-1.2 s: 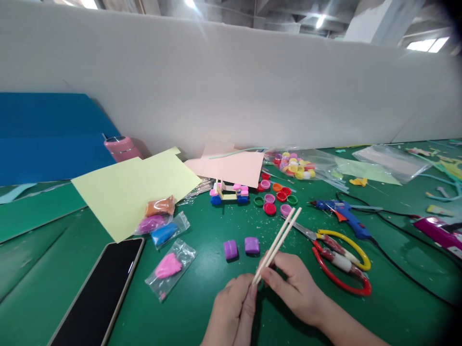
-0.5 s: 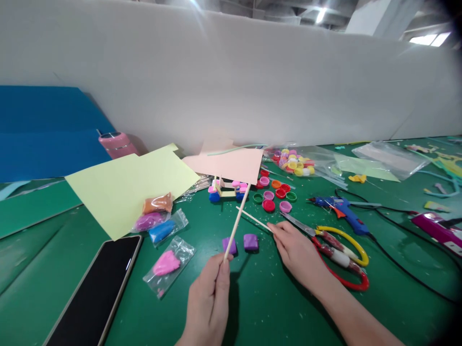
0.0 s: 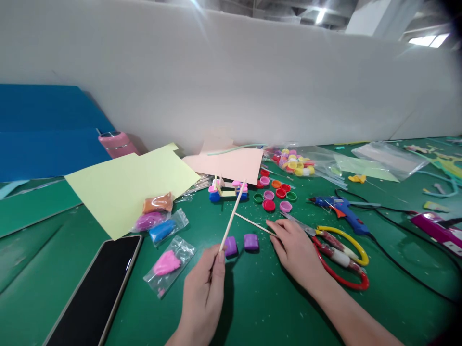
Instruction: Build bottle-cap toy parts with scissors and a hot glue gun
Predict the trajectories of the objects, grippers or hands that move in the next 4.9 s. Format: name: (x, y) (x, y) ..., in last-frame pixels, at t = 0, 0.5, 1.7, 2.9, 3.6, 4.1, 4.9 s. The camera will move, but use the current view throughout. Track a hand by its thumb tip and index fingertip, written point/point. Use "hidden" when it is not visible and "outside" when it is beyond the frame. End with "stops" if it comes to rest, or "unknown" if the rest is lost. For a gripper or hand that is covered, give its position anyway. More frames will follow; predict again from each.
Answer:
thin wooden stick: (232, 217) (277, 244) (280, 242) (268, 247) (271, 244) (272, 247) (274, 247)
left hand: (225, 257)/(230, 247) (245, 277)/(254, 271) (235, 259)/(227, 229) (235, 259)/(229, 236) (228, 259)/(236, 245) (225, 256)/(233, 244) (230, 260)/(236, 254)
right hand: (273, 235)/(265, 224) (268, 250)/(259, 253) (269, 242)/(260, 230) (253, 254)/(244, 241) (259, 252)/(248, 237) (258, 255)/(248, 249) (257, 254)/(247, 247)

